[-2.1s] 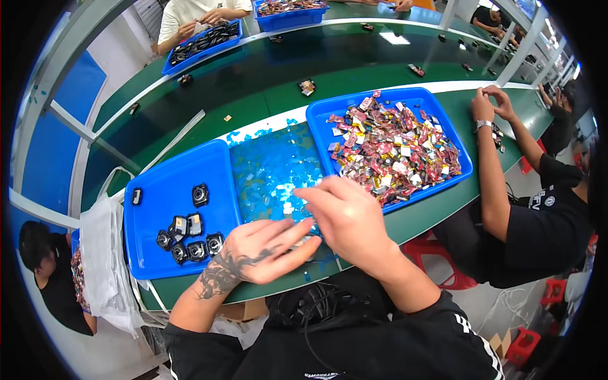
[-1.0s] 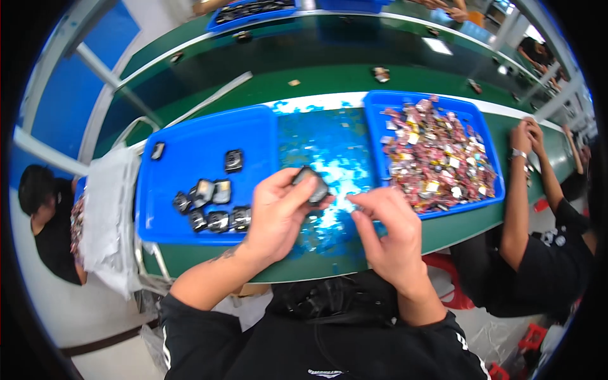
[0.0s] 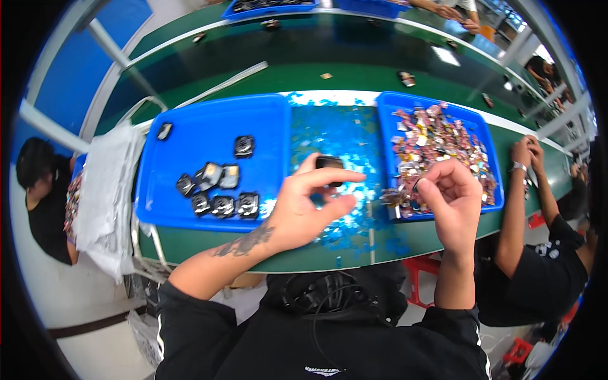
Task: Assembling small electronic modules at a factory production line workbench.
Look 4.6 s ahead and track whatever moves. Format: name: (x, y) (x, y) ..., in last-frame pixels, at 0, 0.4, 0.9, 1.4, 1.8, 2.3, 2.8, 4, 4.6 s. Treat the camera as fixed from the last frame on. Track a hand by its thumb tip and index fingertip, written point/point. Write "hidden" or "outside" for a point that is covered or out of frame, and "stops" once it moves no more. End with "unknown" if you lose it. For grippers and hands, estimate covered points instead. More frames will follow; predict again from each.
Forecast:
black smartwatch casing: (330, 169) (331, 172) (337, 175) (333, 169) (324, 158) (322, 159) (329, 171) (333, 171) (327, 168)
red circuit board with battery: (403, 197) (384, 201) (360, 206) (349, 201) (344, 192) (341, 200) (356, 197) (368, 191) (364, 194)
left hand: (353, 204)/(359, 179) (354, 201)/(353, 189) (356, 197)/(361, 192) (352, 192)/(357, 187) (331, 173)/(341, 168) (335, 179)/(339, 172) (345, 211)/(352, 197) (354, 210)/(359, 184) (352, 206)/(349, 191)
right hand: (420, 183)/(424, 180) (360, 184)/(366, 180) (366, 193)/(373, 192) (387, 178)/(384, 168) (351, 214)/(350, 167) (346, 205)/(346, 182) (352, 191)/(349, 177) (377, 195)/(372, 179) (371, 211)/(375, 166)

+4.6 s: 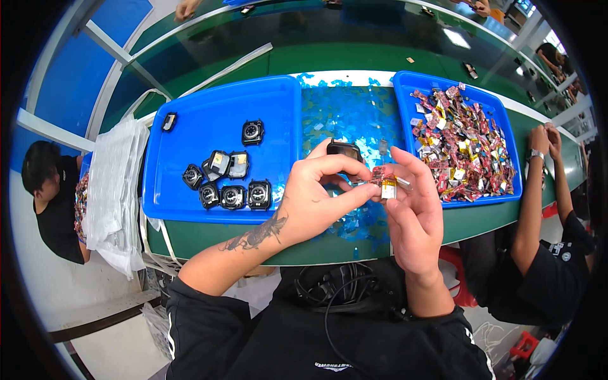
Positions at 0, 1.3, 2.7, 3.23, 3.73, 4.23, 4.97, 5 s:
black smartwatch casing: (344, 154) (352, 160) (349, 159) (343, 159) (365, 167) (373, 166) (377, 169) (377, 169)
red circuit board with battery: (384, 181) (390, 185) (381, 177) (418, 193) hidden hidden hidden hidden
left hand: (371, 195)/(368, 179) (369, 198)/(371, 188) (370, 192)/(369, 183) (349, 158)/(352, 131) (365, 179)/(376, 156) (369, 185)/(378, 152) (367, 187)/(381, 160) (367, 187)/(381, 160)
right hand: (392, 201)/(396, 151) (388, 199)/(401, 152) (428, 156)/(422, 131) (424, 183)/(428, 170) (377, 180)/(382, 170) (385, 180)/(386, 171) (384, 185)/(389, 180) (384, 185)/(389, 181)

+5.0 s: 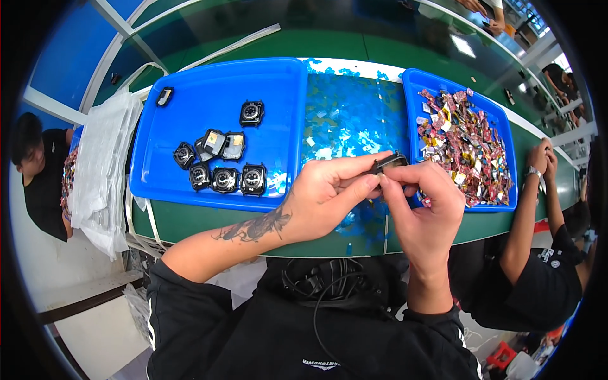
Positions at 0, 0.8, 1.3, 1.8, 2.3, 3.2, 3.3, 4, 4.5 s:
black smartwatch casing: (389, 163) (386, 155) (391, 176) (397, 164) (366, 166) (393, 20) stops
red circuit board with battery: hidden (387, 186) (402, 207) (399, 189) (370, 187) (389, 15) stops
black smartwatch casing: (252, 113) (252, 113) (252, 113) (252, 113) (252, 113) (284, 101) (297, 103) (332, 122) (345, 132)
red circuit board with battery: hidden hidden hidden hidden hidden hidden hidden (414, 147) (381, 169)
left hand: (369, 182)/(386, 155) (364, 158)/(377, 127) (368, 192)/(376, 181) (374, 190)/(388, 159) (365, 183)/(371, 136) (268, 101)/(275, 90) (286, 101)/(293, 92) (360, 159)/(374, 124) (367, 166)/(372, 152)
right hand: (387, 181)/(394, 177) (396, 189)/(408, 164) (405, 196)/(406, 187) (391, 185)/(408, 170) (383, 183)/(399, 148) (432, 75)/(435, 71) (435, 85)/(438, 82) (428, 141)/(423, 145) (389, 180)/(392, 172)

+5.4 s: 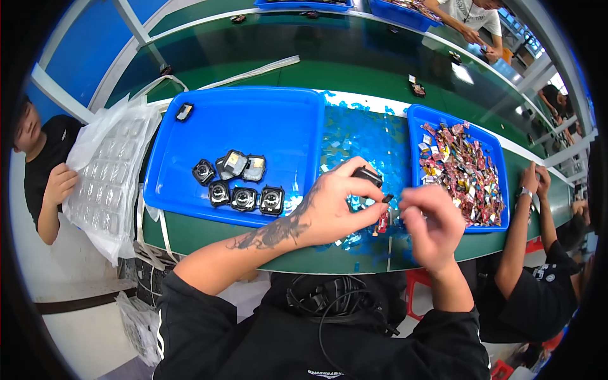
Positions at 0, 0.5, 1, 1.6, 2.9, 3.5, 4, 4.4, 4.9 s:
black smartwatch casing: (368, 178) (369, 186) (367, 183) (355, 172) (364, 174) (402, 177) (401, 180) (401, 183) (405, 192)
red circuit board with battery: (384, 218) (389, 211) (380, 218) (380, 208) (404, 212) (409, 217) stops
left hand: (378, 212)/(378, 204) (374, 207)/(379, 201) (376, 210)/(378, 201) (373, 199)/(369, 194) (344, 175)/(344, 159) (370, 188)/(376, 158) (369, 194)/(377, 166) (371, 197)/(380, 170) (369, 198)/(381, 176)
right hand: (406, 206)/(404, 198) (391, 194)/(392, 199) (394, 202)/(397, 201) (394, 191)/(393, 172) (372, 188)/(371, 179) (392, 194)/(393, 181) (387, 194)/(390, 188) (388, 193)/(391, 186) (391, 198)/(410, 201)

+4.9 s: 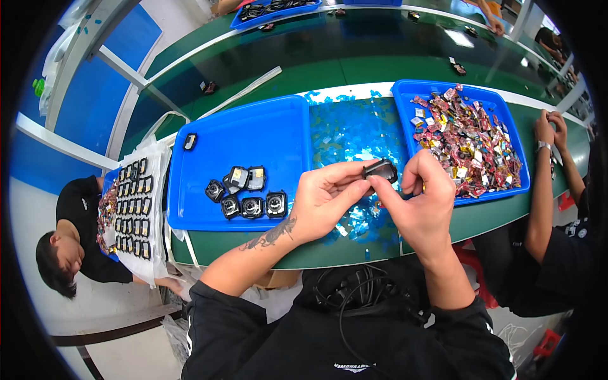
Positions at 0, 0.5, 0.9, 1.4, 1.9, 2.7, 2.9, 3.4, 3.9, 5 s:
black smartwatch casing: (381, 172) (366, 172) (356, 186) (363, 178) (360, 183) (291, 156) (342, 61) (373, 65) stops
red circuit board with battery: (379, 200) (378, 198) (373, 206) (373, 198) (363, 201) (289, 178) (335, 66) (366, 61) stops
black smartwatch casing: (238, 178) (238, 178) (238, 178) (238, 178) (238, 178) (238, 178) (238, 178) (274, 148) (315, 141) (351, 163)
left hand: (364, 186)/(373, 161) (359, 186)/(377, 171) (371, 201)/(380, 186) (377, 200)/(385, 180) (375, 195)/(386, 170) (330, 167)/(327, 131) (250, 178)/(238, 158) (277, 137)/(279, 126) (321, 134)/(315, 113) (379, 191)/(378, 182)
right hand: (386, 181)/(405, 181) (393, 193)/(395, 182) (396, 204)/(395, 198) (393, 194)/(403, 177) (388, 190)/(404, 171) (392, 134)/(391, 101) (371, 75)/(376, 58) (406, 68)/(408, 64) (458, 92)/(460, 90) (394, 176)/(394, 183)

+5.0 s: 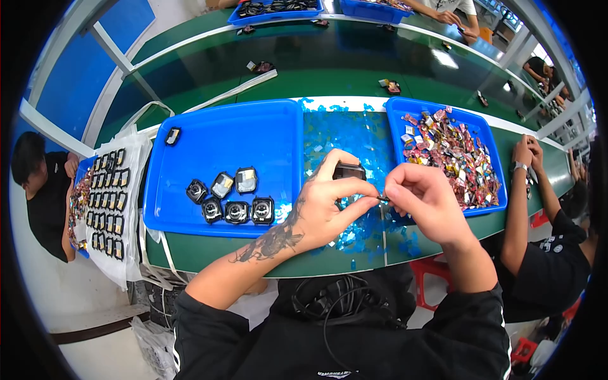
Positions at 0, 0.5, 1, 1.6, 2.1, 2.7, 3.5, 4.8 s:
black smartwatch casing: (350, 174) (344, 167) (350, 173) (350, 180) (332, 166) (364, 166) (377, 177) (374, 185)
red circuit board with battery: (394, 204) (370, 202) (379, 199) (385, 209) (360, 193) (361, 199) hidden (381, 199)
left hand: (371, 203)/(371, 194) (368, 196)/(367, 187) (371, 203)/(369, 197) (372, 208)/(373, 199) (362, 185)/(362, 176) (357, 186)/(363, 153) (367, 195)/(379, 166) (370, 203)/(384, 178)
right hand: (388, 190)/(387, 196) (391, 182)/(389, 182) (393, 188)/(389, 190) (394, 199)/(392, 203) (384, 184)/(382, 164) (377, 180)/(378, 174) (378, 183)/(390, 183) (387, 195)/(401, 183)

